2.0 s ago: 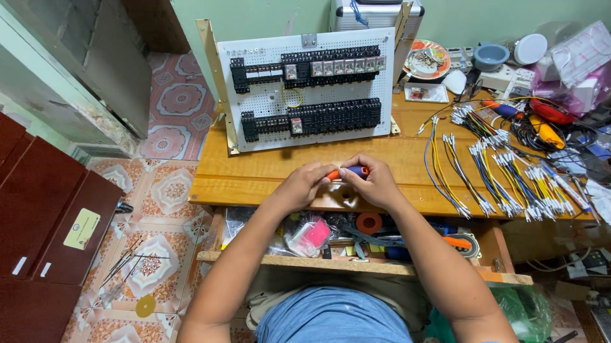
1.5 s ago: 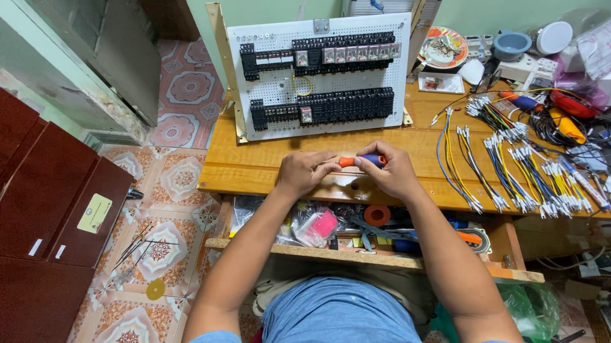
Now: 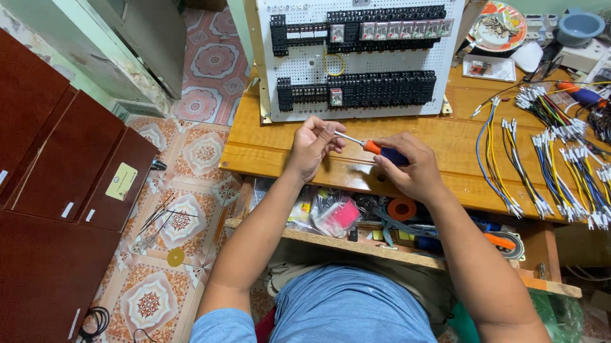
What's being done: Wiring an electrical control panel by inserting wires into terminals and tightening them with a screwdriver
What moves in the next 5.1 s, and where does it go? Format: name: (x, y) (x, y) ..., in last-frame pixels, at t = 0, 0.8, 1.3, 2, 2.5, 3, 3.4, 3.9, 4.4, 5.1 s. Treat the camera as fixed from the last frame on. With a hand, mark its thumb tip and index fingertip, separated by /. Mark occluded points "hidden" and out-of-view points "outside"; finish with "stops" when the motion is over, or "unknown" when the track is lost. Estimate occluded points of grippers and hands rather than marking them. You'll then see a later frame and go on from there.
orange and blue screwdriver: (372, 147) (380, 145) (377, 149) (374, 151) (370, 152) (371, 152) (360, 133) (341, 121) (337, 113) (330, 106)
left hand: (332, 123)/(329, 126) (306, 49)/(305, 61) (312, 70)/(315, 69) (321, 80)/(316, 72) (325, 75)/(322, 71) (322, 80)/(323, 75) stops
right hand: (375, 157)/(374, 141) (382, 154)/(385, 140) (380, 157)/(382, 143) (379, 160)/(378, 146) (375, 160)/(376, 145) (376, 158)/(378, 149) (360, 145)/(364, 142) (341, 134)/(337, 137) (339, 124)/(330, 122) (326, 120)/(319, 112)

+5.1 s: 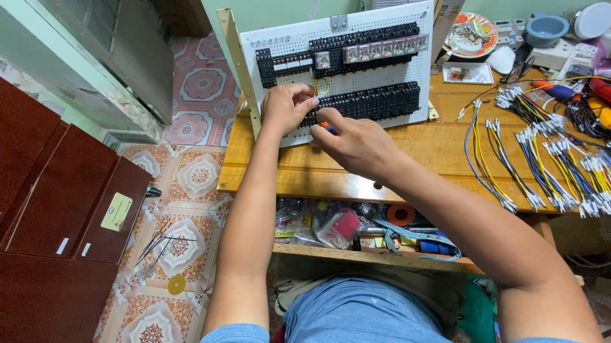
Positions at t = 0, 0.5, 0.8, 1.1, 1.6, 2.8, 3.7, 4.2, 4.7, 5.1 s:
orange and blue screwdriver: (324, 124) (322, 126) (323, 126) (327, 129) (345, 120) (335, 127) (329, 124) stops
right hand: (321, 137)/(313, 130) (321, 141)/(310, 130) (324, 138)/(308, 128) (325, 139)/(317, 138) (349, 125)/(345, 130) (337, 135)/(335, 137) (328, 133)/(326, 134) (326, 126)/(328, 130) stops

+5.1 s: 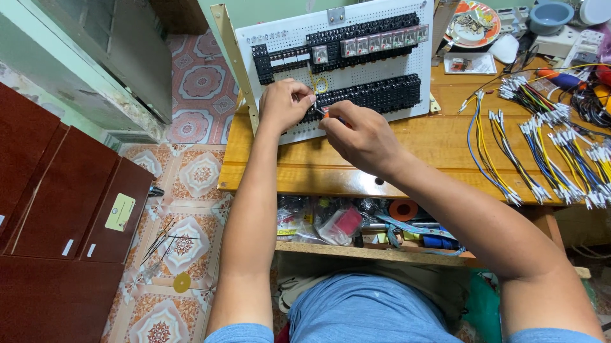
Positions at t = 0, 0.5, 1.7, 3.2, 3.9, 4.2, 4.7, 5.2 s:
orange and blue screwdriver: (327, 115) (329, 127) (330, 118) (385, 145) (391, 152) (389, 153) stops
left hand: (311, 98)/(312, 96) (311, 99)/(312, 95) (311, 99)/(312, 95) (324, 86)/(312, 86) (319, 88)/(311, 93) (315, 90)/(308, 95) stops
right hand: (328, 122)/(327, 126) (331, 139)/(327, 140) (328, 133)/(326, 120) (394, 140)/(400, 136) (399, 144)/(407, 141) (398, 146)/(404, 144) (393, 149)/(401, 146) (393, 147)/(401, 144)

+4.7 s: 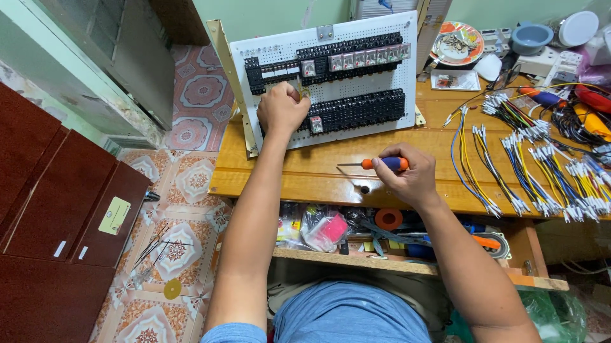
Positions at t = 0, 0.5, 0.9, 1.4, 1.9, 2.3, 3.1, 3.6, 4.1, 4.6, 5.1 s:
orange and blue screwdriver: (368, 164) (368, 164) (387, 158) (326, 93) (327, 94) (329, 94) (328, 95) (328, 94) (331, 98) (334, 94) (334, 94)
right hand: (373, 158)/(381, 156) (373, 157)/(381, 154) (385, 126)/(386, 138) (320, 100)/(322, 90) (315, 99)/(322, 91) (316, 99)/(321, 93) (317, 98)/(322, 93) (317, 97)/(321, 91) (319, 102)/(316, 93) (318, 100)/(314, 93) (315, 101)/(311, 95)

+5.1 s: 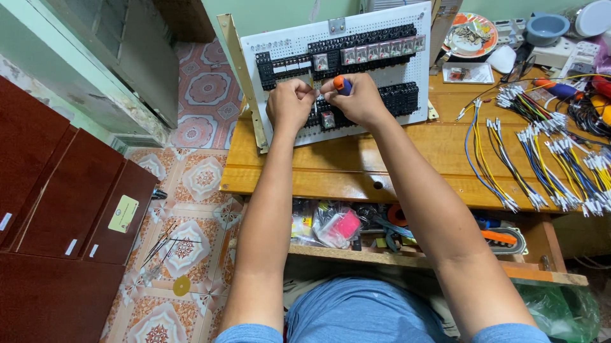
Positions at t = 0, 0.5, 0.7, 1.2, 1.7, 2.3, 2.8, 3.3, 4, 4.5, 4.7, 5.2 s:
orange and blue screwdriver: (346, 89) (350, 86) (348, 87) (347, 89) (346, 91) (444, 108) outside outside (564, 150) (570, 147) (597, 138) (454, 176)
left hand: (315, 94)/(313, 92) (313, 94)/(310, 90) (310, 93)/(309, 88) (318, 96)/(310, 88) (317, 96)/(310, 90) (318, 92)/(309, 89) (320, 89)/(312, 91) (319, 89)/(311, 92) (315, 91)/(310, 88) (319, 88)/(312, 91) (312, 79)/(306, 85) (406, 147)/(407, 131)
right hand: (325, 96)/(322, 90) (333, 93)/(328, 88) (332, 94)/(326, 89) (331, 94)/(328, 90) (331, 95)/(327, 92) (410, 108)/(404, 100) outside (594, 160)/(604, 162) (550, 159)/(559, 158) (554, 155)/(570, 163) (575, 140)/(582, 144) (442, 178)/(439, 168)

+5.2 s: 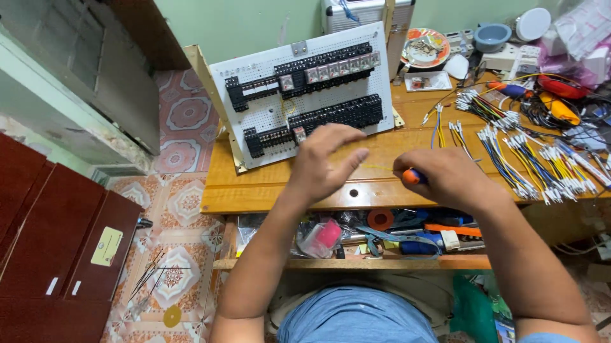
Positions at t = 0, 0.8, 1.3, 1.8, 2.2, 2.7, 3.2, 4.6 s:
orange and blue screwdriver: (415, 177) (432, 157) (387, 182) (404, 167) (404, 170) (401, 173) (405, 169) (401, 166)
short yellow jumper wire: (378, 169) (379, 164) (364, 161) (368, 171) (367, 176) (364, 175) (269, 106) (283, 108)
left hand: (364, 154)/(364, 139) (350, 179)/(359, 171) (361, 170)/(366, 158) (363, 173)/(368, 170) (360, 173)/(368, 170) (359, 172)/(364, 168) (258, 109)/(258, 105) (276, 109)/(275, 108)
right hand: (405, 180)/(401, 171) (405, 158)/(406, 153) (368, 184)/(362, 179) (377, 167)/(377, 159) (376, 169)/(374, 163) (375, 165)/(373, 163) (381, 161)/(379, 157) (382, 165)/(379, 158)

